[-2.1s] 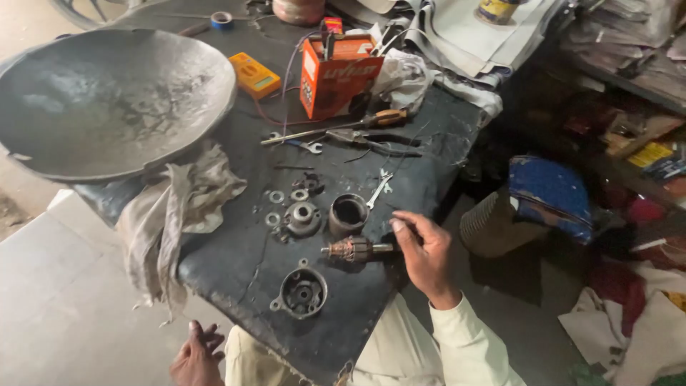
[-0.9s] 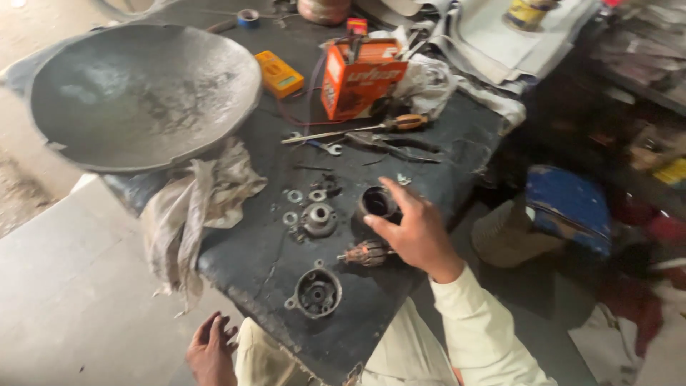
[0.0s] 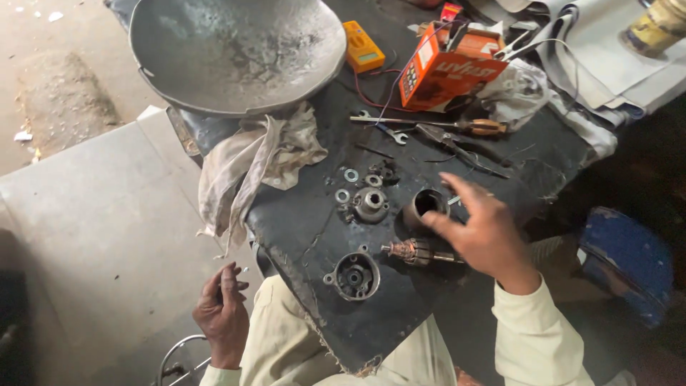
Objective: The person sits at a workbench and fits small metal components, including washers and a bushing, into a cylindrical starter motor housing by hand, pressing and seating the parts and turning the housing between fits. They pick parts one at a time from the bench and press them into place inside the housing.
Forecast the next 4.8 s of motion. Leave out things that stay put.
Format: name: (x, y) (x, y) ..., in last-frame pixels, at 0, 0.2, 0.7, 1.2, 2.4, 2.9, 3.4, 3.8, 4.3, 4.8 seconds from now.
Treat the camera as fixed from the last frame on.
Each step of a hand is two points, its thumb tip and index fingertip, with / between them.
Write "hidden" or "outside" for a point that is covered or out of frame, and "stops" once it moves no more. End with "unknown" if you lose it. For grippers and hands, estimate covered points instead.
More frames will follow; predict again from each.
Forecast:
left hand: (229, 273)/(233, 265) (233, 262)/(235, 250) (360, 223)/(345, 202) (340, 208)/(329, 196) (295, 154)/(278, 147) (274, 139)/(274, 135) (233, 257)/(213, 246) (232, 275)/(217, 266) (229, 267)/(221, 256) (257, 172)/(225, 146)
right hand: (429, 216)/(445, 173) (415, 213)/(426, 165) (464, 168)/(474, 148) (560, 160)/(542, 156) (497, 194)/(493, 186) (485, 191)/(482, 187) (482, 192)/(478, 189) (483, 189)/(479, 187) (532, 229)/(531, 220) (553, 198)/(566, 183)

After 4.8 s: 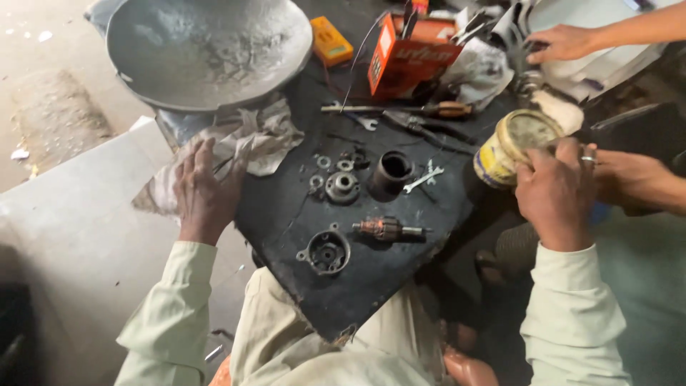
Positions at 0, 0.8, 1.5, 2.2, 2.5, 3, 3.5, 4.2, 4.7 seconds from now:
round motor end cap with mounting ears: (327, 253) (327, 253) (327, 253) (327, 253) (327, 253) (327, 253) (327, 253) (348, 252) (351, 251)
round cream grease tub lid: (532, 135) (532, 135) (531, 119) (432, 132) stops
large dirty whitish rag: (227, 150) (227, 150) (227, 150) (237, 162) (345, 222) (216, 308) (235, 377) outside outside
narrow strip of whitish cloth: hidden hidden hidden hidden hidden hidden (380, 310) (470, 205) (378, 303)
left hand: (237, 163)/(205, 140) (368, 166)/(366, 124) (459, 168)/(452, 153) (234, 144)/(226, 121) (403, 248)/(411, 205) (120, 287)/(127, 257) (285, 285)/(293, 287) (366, 293)/(325, 224) (364, 283)/(338, 216)
right hand: (518, 164)/(529, 149) (505, 166)/(516, 158) (574, 123)/(582, 119) (462, 145)/(468, 128) (385, 186)/(367, 164) (277, 356)/(269, 308) (459, 259)/(440, 246) (522, 192)/(509, 180) (364, 249)/(363, 231)

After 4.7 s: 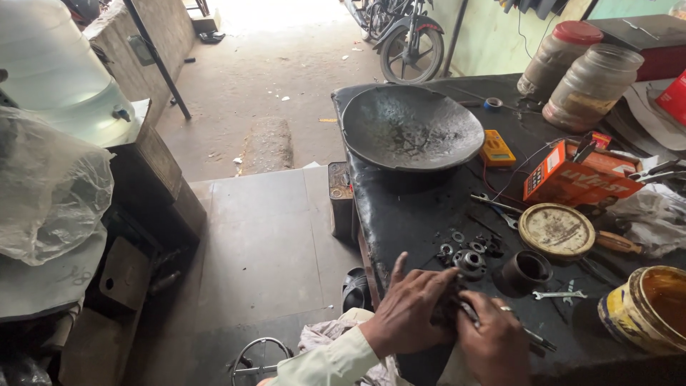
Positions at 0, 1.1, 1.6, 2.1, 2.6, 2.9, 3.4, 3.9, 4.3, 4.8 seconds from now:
round motor end cap with mounting ears: (448, 303) (451, 290) (451, 284) (452, 289) (458, 279) (419, 264) (424, 271) (429, 270) (425, 267) (420, 266)
narrow strip of whitish cloth: (456, 365) (443, 355) (435, 350) (437, 344) (444, 347) (464, 327) (440, 362) (440, 358) (439, 343) (446, 370)
left hand: (451, 334)/(450, 266) (443, 263)/(444, 278) (445, 259)/(446, 270) (448, 265)/(448, 274) (445, 253)/(452, 261) (409, 234)/(429, 243) (417, 243)/(432, 254) (424, 248)/(435, 260) (417, 244)/(426, 253) (411, 241)/(425, 245)
right hand: (459, 309)/(463, 293) (456, 303)/(448, 290) (447, 300)/(446, 289) (446, 297)/(445, 289) (460, 295)/(471, 280) (493, 287)/(485, 283) (427, 293)/(420, 277) (434, 294)/(431, 288) (441, 268)/(437, 258) (449, 272)/(456, 271)

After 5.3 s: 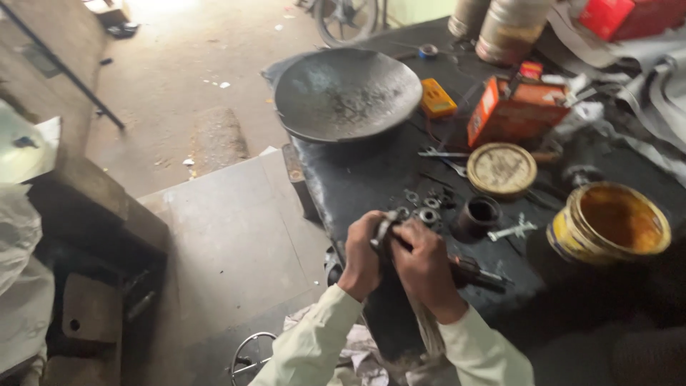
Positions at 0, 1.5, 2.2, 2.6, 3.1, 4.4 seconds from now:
round motor end cap with mounting ears: (386, 231) (368, 225) (383, 241) (366, 236) (379, 226) (375, 244)
narrow strip of whitish cloth: (424, 322) (445, 299) (422, 311) stops
left hand: (370, 214)/(384, 217) (355, 205)/(364, 201) (389, 225)/(385, 216) (366, 224)/(369, 215) (361, 207)/(377, 202) (362, 226)/(380, 223)
right hand: (391, 237)/(391, 229) (438, 239)/(440, 241) (623, 247)/(648, 202) (656, 252)/(613, 226) (562, 264)/(563, 233) (371, 278)/(383, 243)

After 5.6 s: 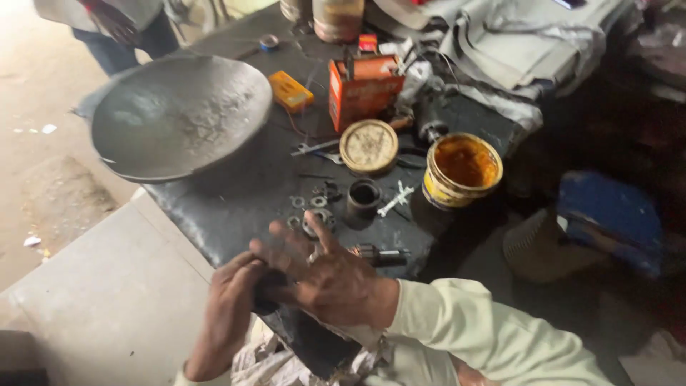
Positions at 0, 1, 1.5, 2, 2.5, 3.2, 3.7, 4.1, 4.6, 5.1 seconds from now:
round motor end cap with mounting ears: (269, 289) (244, 261) (251, 264) (256, 262) (251, 263) (260, 263) (265, 258) (274, 261) (280, 251) (286, 265)
copper-wound armature: (364, 256) (364, 256) (364, 256) (364, 256) (364, 256) (359, 257) (298, 263) (297, 262) (311, 243) (319, 257)
thin dark metal rod: (315, 176) (288, 223) (268, 259) (275, 261) (334, 230) hidden hidden hidden hidden hidden
left hand: (252, 264)/(273, 257) (219, 246)/(242, 235) (228, 248)/(252, 240) (235, 248)/(258, 242) (223, 245)/(251, 239) (230, 242)/(257, 237) (223, 240)/(266, 235) (251, 247)/(266, 239) (261, 219)/(271, 236) (268, 236)/(280, 230)
right hand: (280, 302)/(259, 285) (297, 167)/(289, 161) (260, 268)/(255, 260) (275, 274)/(269, 268) (329, 224)/(326, 224) (376, 265)/(369, 249) (321, 275)/(316, 253) (317, 275)/(308, 255) (312, 267)/(313, 236) (311, 260)/(315, 274)

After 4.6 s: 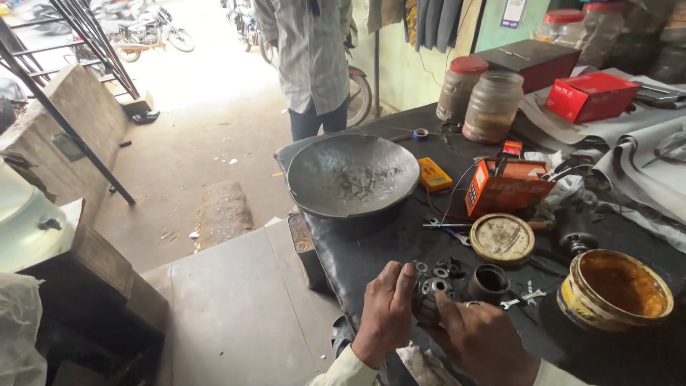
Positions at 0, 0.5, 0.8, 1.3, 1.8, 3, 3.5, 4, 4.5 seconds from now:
round motor end cap with mounting ears: (418, 298) (418, 313) (417, 304) (401, 301) (331, 272) (384, 288) (378, 288) stops
copper-wound armature: (430, 307) (433, 324) (430, 318) (422, 316) (454, 325) (462, 313) (479, 313) (470, 307) (462, 300)
silver motor cover with central boss: (437, 288) (437, 288) (437, 288) (437, 288) (437, 288) (437, 288) (437, 288) (419, 285) (433, 303)
left hand: (407, 266)/(405, 284) (408, 282)/(414, 282) (410, 273)/(421, 278) (414, 293)/(405, 285) (343, 260)/(345, 256) (362, 281)/(352, 259) (378, 314)/(355, 264) stops
right hand: (429, 328)/(436, 300) (428, 321)/(425, 337) (427, 317)/(423, 325) (419, 329)/(417, 324) (436, 330)/(446, 313) (458, 328)/(468, 295) (476, 327)/(485, 297) (429, 291)/(428, 271) (446, 275)/(448, 260)

